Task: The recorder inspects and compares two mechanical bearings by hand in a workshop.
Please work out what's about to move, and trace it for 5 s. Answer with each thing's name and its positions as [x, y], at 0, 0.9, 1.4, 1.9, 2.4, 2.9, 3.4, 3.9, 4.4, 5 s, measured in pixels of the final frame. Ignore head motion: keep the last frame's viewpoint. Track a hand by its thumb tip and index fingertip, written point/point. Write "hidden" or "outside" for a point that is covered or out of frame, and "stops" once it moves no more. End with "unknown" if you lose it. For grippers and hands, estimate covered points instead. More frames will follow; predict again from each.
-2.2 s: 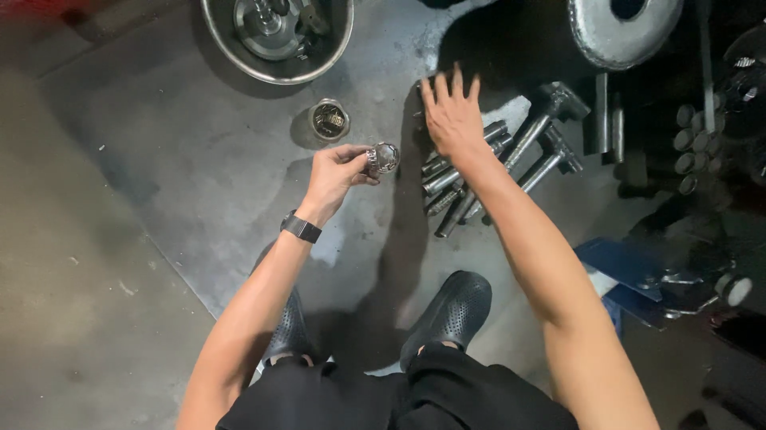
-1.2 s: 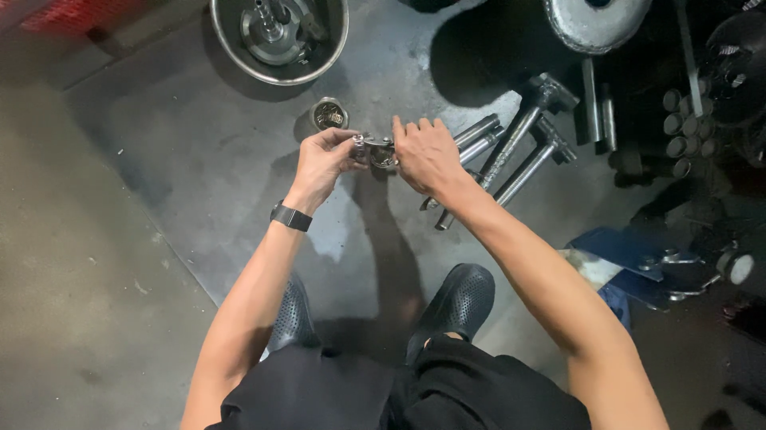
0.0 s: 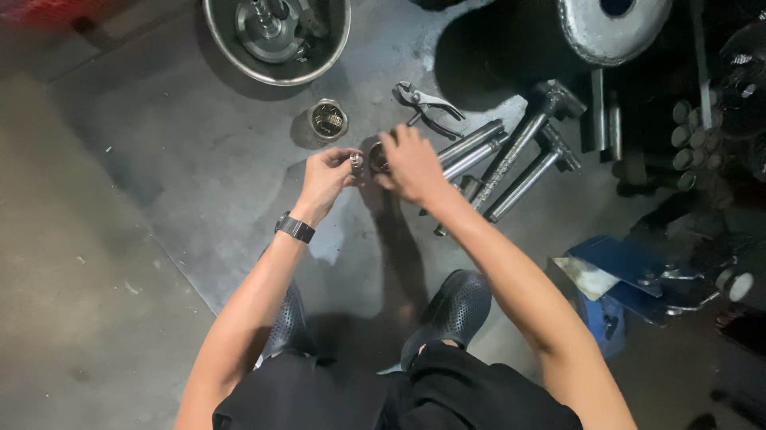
steel pliers with dark handles: [426, 105] [426, 105] [426, 105] [426, 105] [426, 105] [426, 105] [426, 105] [437, 99] [392, 151] [392, 158]
right hand: [381, 172]/[386, 135] [376, 154]/[380, 149] [388, 152]/[394, 142] [371, 155]/[375, 153] [379, 158]/[381, 149] [390, 151]/[388, 144] [391, 140]/[400, 128] [430, 117]/[430, 114] [413, 166]/[411, 141] [409, 164]/[412, 156]

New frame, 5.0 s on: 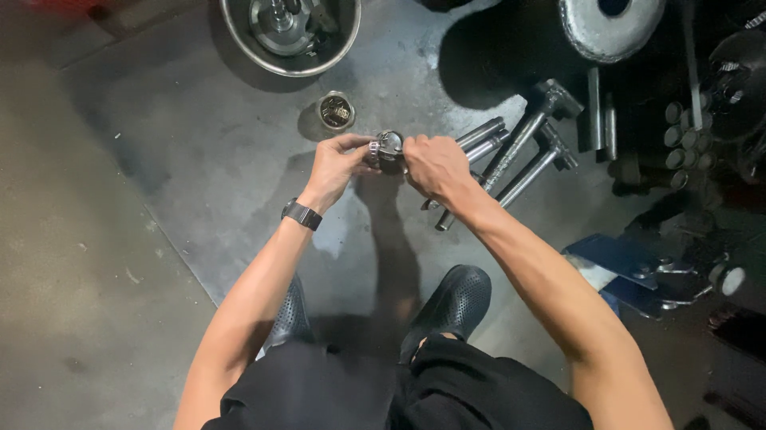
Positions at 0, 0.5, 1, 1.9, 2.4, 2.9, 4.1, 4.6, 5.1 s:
metal needle roller bearing cage: [373, 153] [360, 152] [354, 156] [374, 156] [361, 150] [362, 148] [362, 144] [364, 144] [370, 148]
steel pliers with dark handles: [397, 150] [432, 102] [429, 97] [429, 97] [429, 97] [429, 97] [411, 126] [392, 142] [393, 146]
left hand: [370, 144]/[377, 140] [363, 146]/[366, 144] [355, 148]/[359, 147] [367, 149]/[373, 145] [358, 144]/[364, 140] [358, 144]/[366, 140] [361, 137]/[368, 133] [362, 137]/[368, 134] [366, 138]/[372, 138]
right hand: [414, 157]/[417, 149] [441, 124]/[445, 103] [391, 146]/[389, 139] [378, 147]/[381, 142] [381, 148]/[387, 141] [388, 140]/[384, 134] [412, 144]/[419, 151] [414, 153]/[410, 122] [412, 153]/[412, 138]

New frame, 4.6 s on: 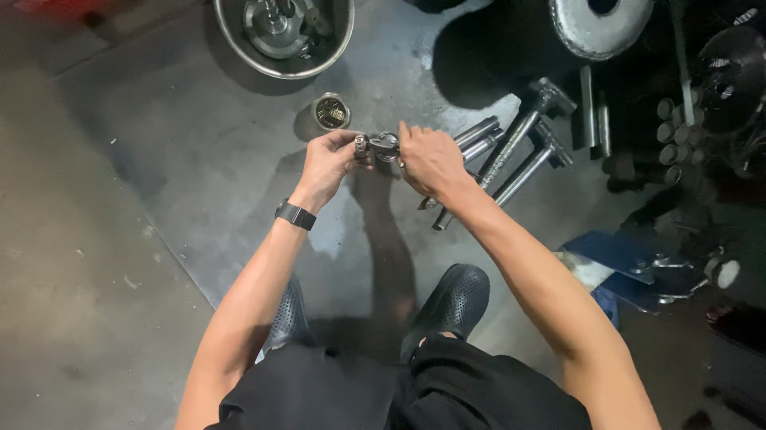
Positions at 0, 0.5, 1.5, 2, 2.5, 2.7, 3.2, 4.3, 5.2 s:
metal needle roller bearing cage: [361, 147] [368, 150] [354, 152] [361, 149] [367, 149] [363, 149] [358, 143] [348, 143] [304, 102]
steel pliers with dark handles: [390, 145] [391, 148] [425, 89] [425, 89] [425, 89] [417, 90] [397, 139] [422, 104] [420, 87]
small round oily cup: [387, 149] [387, 149] [387, 149] [387, 149] [387, 149] [387, 149] [387, 149] [387, 149] [403, 135]
left hand: [360, 140]/[365, 137] [364, 141]/[370, 141] [356, 145]/[358, 142] [358, 144]/[366, 139] [362, 142]/[370, 139] [360, 140]/[366, 137] [355, 135]/[362, 131] [346, 132]/[345, 129] [344, 129]/[316, 98]
right hand: [411, 155]/[408, 125] [410, 155]/[409, 140] [379, 150]/[381, 144] [380, 141]/[373, 135] [397, 122]/[411, 96] [431, 117]/[429, 69] [406, 151]/[415, 141] [427, 124]/[431, 104] [401, 157]/[410, 116]

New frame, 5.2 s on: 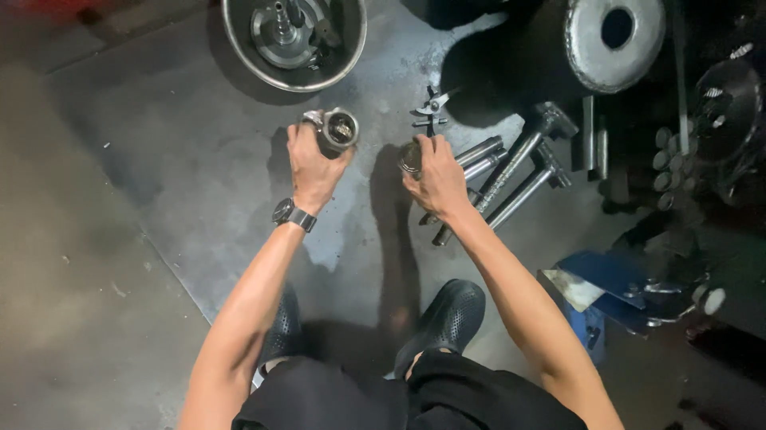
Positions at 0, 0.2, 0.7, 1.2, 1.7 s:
metal needle roller bearing cage: [312, 118] [334, 132] [371, 142] [372, 147] [370, 150]
small glass jar of bearing parts: [339, 131] [354, 145] [388, 156] [385, 160] [389, 164]
left hand: [352, 147]/[326, 115] [358, 166]/[340, 125] [374, 176]/[376, 136] [371, 181]/[378, 139] [375, 187]/[379, 144]
right hand: [408, 176]/[419, 137] [403, 173]/[416, 131] [396, 183]/[404, 135] [387, 188]/[400, 138] [376, 173]/[402, 136]

